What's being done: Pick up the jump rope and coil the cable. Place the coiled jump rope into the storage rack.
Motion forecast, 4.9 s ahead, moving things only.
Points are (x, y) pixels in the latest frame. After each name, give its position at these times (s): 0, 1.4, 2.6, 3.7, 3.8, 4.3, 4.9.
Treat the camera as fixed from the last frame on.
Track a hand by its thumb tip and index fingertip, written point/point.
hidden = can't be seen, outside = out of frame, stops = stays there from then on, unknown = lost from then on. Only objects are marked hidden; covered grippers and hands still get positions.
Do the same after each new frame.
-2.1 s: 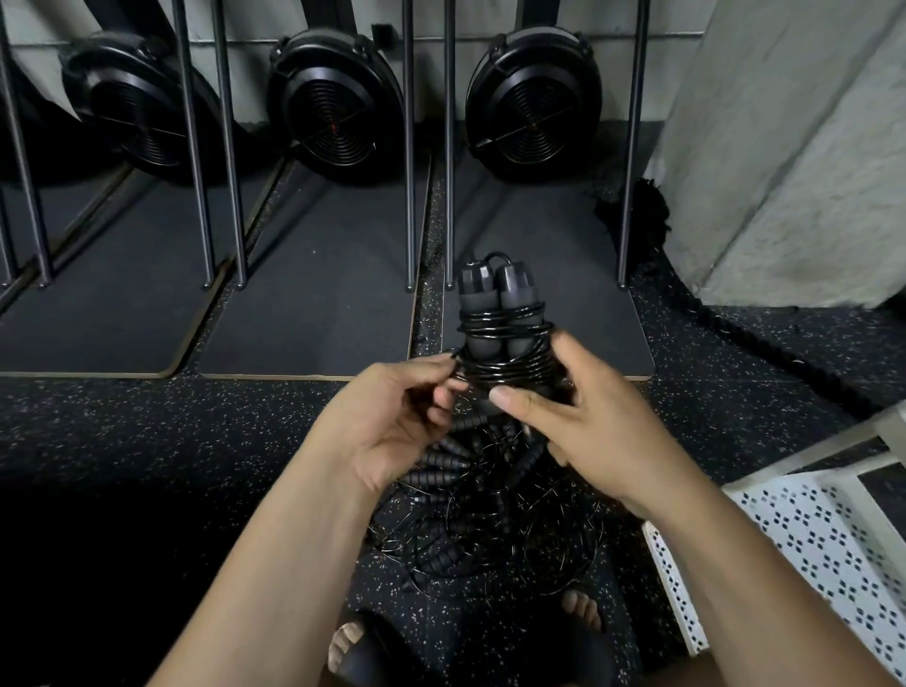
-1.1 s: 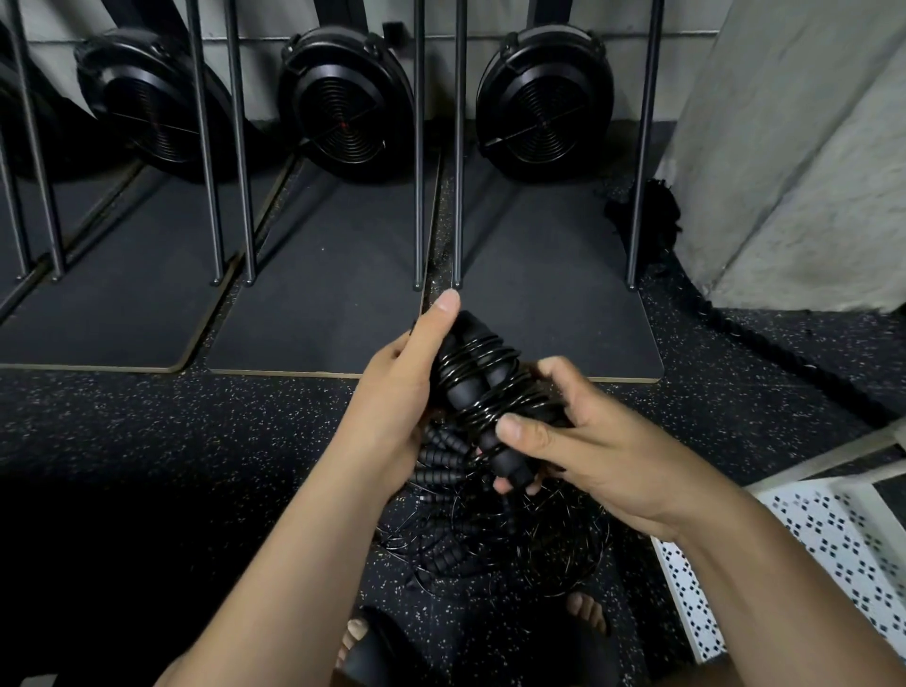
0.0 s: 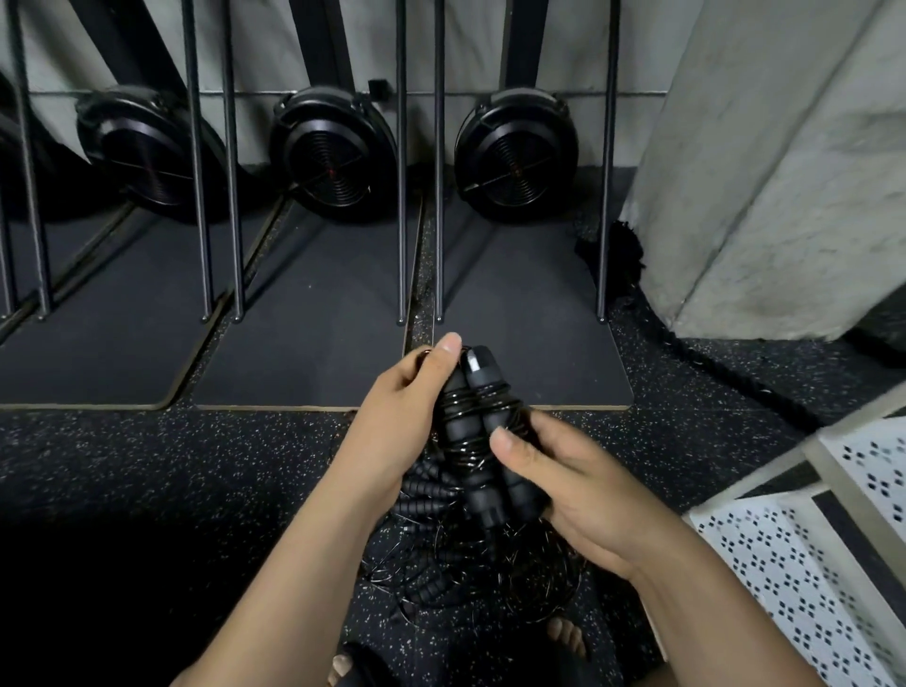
black jump rope: (484, 432) hidden outside hidden hidden hidden hidden

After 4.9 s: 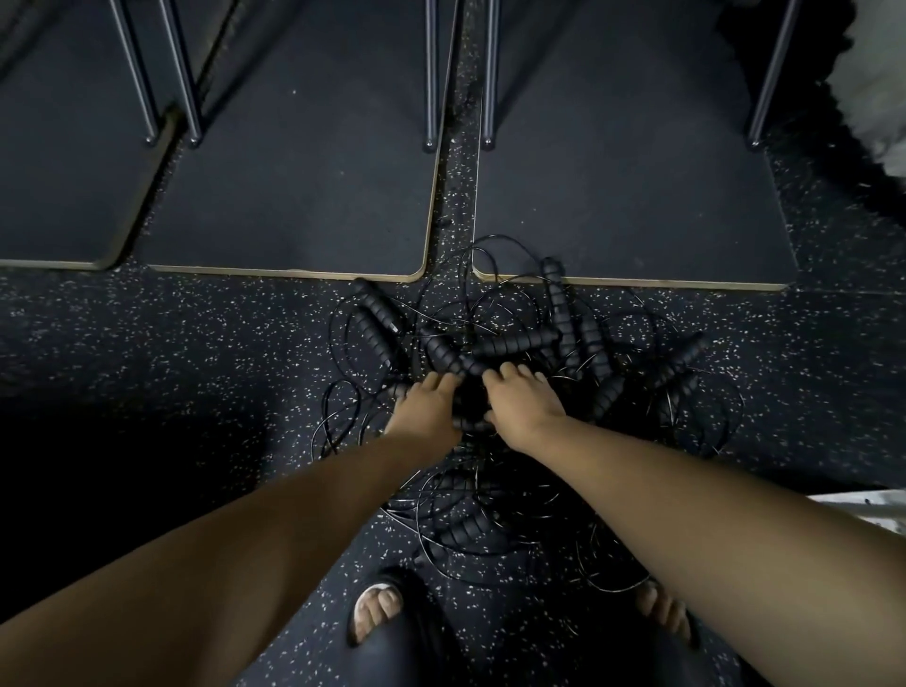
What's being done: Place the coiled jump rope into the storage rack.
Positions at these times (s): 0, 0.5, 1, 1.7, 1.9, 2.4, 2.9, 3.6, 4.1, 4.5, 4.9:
black jump rope: hidden (488, 355) (539, 55) hidden hidden hidden hidden outside hidden hidden outside
left hand: (456, 428)/(457, 378) (458, 398)/(431, 335) (564, 408)/(568, 380) (632, 313)/(600, 329) (541, 138)/(531, 170) outside/(411, 9) outside unknown
right hand: (491, 414)/(491, 378) (526, 371)/(526, 351) (569, 164)/(545, 168) unknown

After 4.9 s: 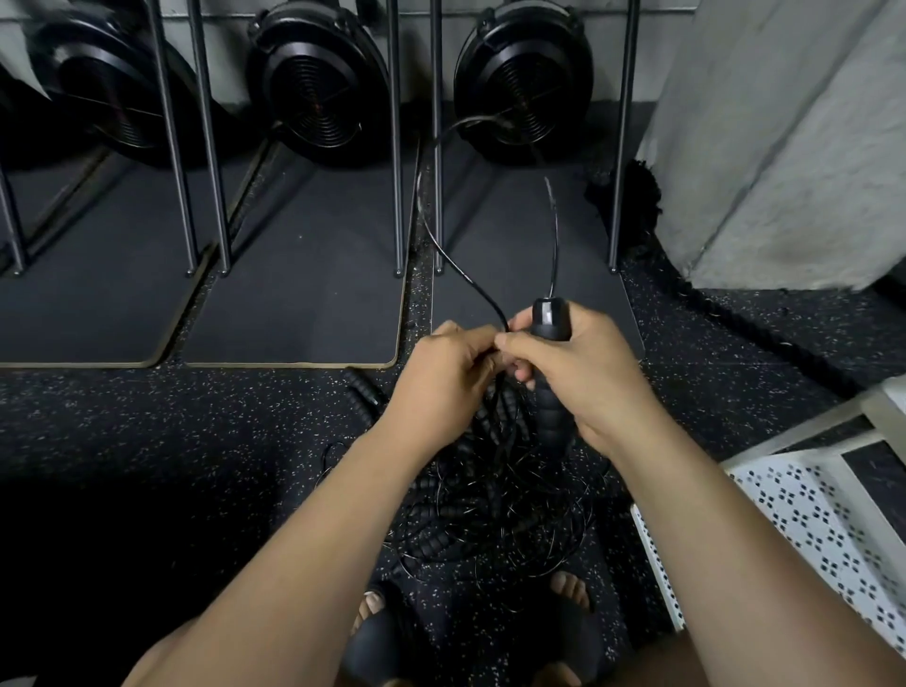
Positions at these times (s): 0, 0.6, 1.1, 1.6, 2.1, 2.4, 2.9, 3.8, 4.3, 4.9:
black jump rope: (549, 371) (602, 334) (554, 386) (627, 325) (558, 377) (566, 362) (639, 323) (582, 357) (619, 330) (560, 344)
left hand: (502, 353)/(506, 365) (515, 385)/(511, 383) (506, 353)/(500, 373) (480, 369)/(496, 367) (511, 360)/(513, 373) (511, 381)/(496, 388) (498, 384)/(493, 388) (485, 366)/(488, 347) (517, 383)/(514, 376) (515, 374)/(510, 373)
right hand: (502, 346)/(511, 334) (563, 269)/(586, 278) (504, 346)/(507, 349) (606, 258)/(613, 268) (509, 336)/(511, 334) (516, 319)/(518, 322) (619, 251)/(627, 255) (532, 307)/(540, 309) (589, 262)/(593, 271) (521, 347)/(517, 345)

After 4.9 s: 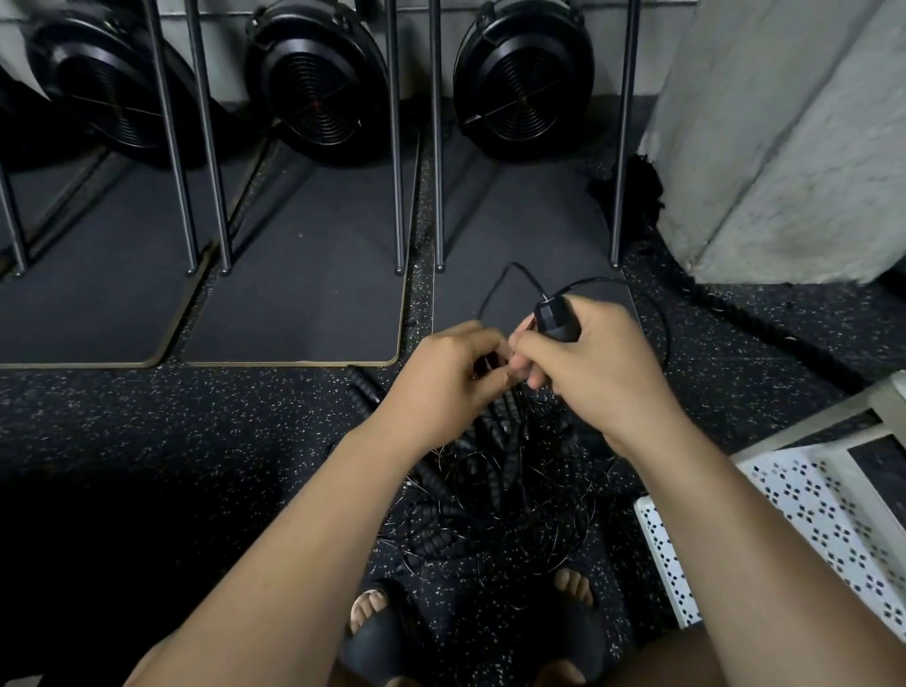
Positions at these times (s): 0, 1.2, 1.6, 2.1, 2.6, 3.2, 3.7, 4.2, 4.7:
black jump rope: (562, 340) (573, 364) (656, 318) (578, 372) (608, 340) (567, 384) (636, 336) (654, 329) (638, 337)
left hand: (517, 371)/(511, 370) (500, 370)/(503, 364) (501, 367)/(502, 366) (516, 339)/(494, 366) (494, 355)/(507, 354) (508, 365)/(512, 375) (479, 367)/(495, 349) (530, 338)/(551, 390) (520, 372)/(509, 396)
right hand: (523, 344)/(519, 341) (523, 314)/(528, 321) (645, 230)/(647, 241) (528, 311)/(529, 317) (575, 278)/(580, 282) (515, 337)/(514, 335) (607, 266)/(613, 268) (640, 250)/(646, 253) (616, 257)/(619, 259)

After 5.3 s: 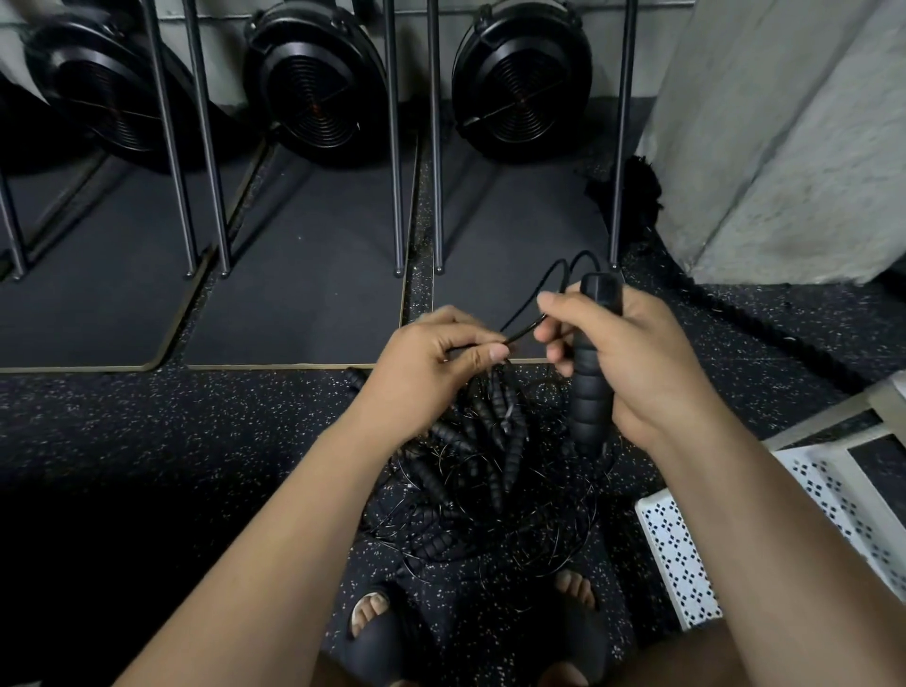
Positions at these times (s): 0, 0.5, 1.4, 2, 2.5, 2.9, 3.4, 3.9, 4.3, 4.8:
black jump rope: (592, 368) (608, 348) (579, 376) (614, 339) (618, 338) (601, 366) (524, 370) (614, 354) (598, 371) (507, 380)
left hand: (502, 355)/(506, 347) (519, 409)/(516, 398) (524, 363)/(520, 384) (491, 382)/(501, 375) (545, 403)/(543, 392) (528, 365)/(525, 373) (466, 306)/(468, 328) (552, 441)/(566, 437) (513, 382)/(509, 385) (453, 314)/(462, 314)
right hand: (543, 302)/(554, 311) (577, 268)/(588, 282) (531, 325)/(534, 331) (586, 265)/(602, 278) (594, 258)/(609, 271) (559, 286)/(549, 299) (479, 381)/(496, 385) (573, 282)/(587, 281) (546, 308)/(542, 308) (464, 396)/(485, 395)

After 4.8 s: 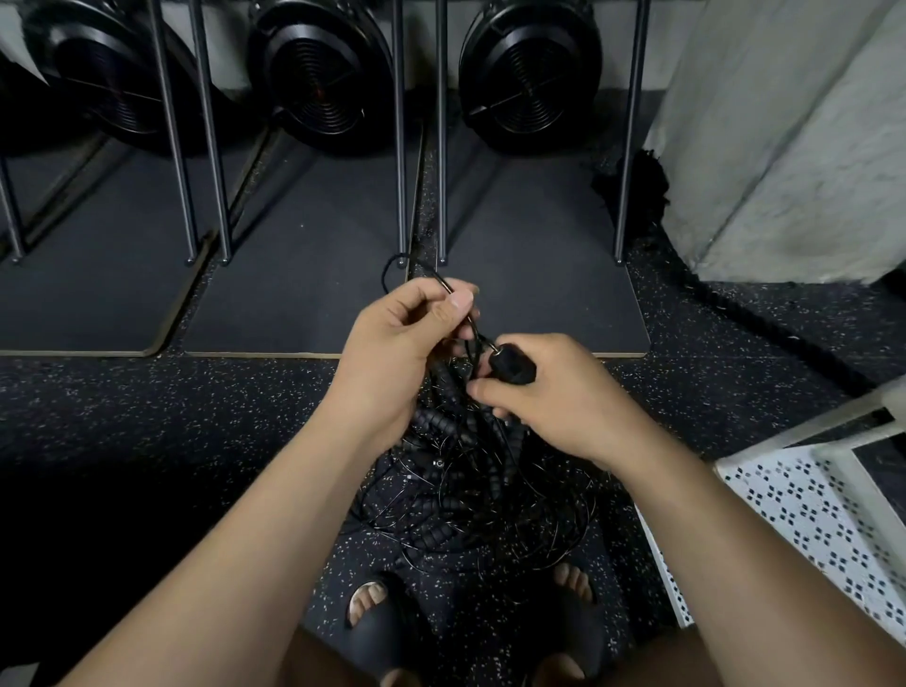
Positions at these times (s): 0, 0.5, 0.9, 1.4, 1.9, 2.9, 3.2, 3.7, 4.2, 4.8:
black jump rope: (515, 371) (579, 345) (628, 342) (567, 394) (508, 394) (598, 394) (576, 424) (533, 408) (478, 404) (469, 387)
left hand: (461, 302)/(471, 303) (503, 344)/(525, 375) (540, 426)/(548, 428) (492, 335)/(497, 349) (424, 283)/(438, 296) (558, 455)/(561, 435) (554, 431)/(555, 417) (490, 314)/(487, 325) (441, 313)/(455, 320) (429, 295)/(450, 325)
right hand: (470, 386)/(492, 386) (525, 301)/(538, 309) (602, 263)/(608, 265) (499, 351)/(495, 348) (479, 416)/(482, 410) (594, 283)/(599, 269) (570, 293)/(573, 299) (545, 341)/(543, 345) (488, 358)/(495, 328) (439, 403)/(476, 306)

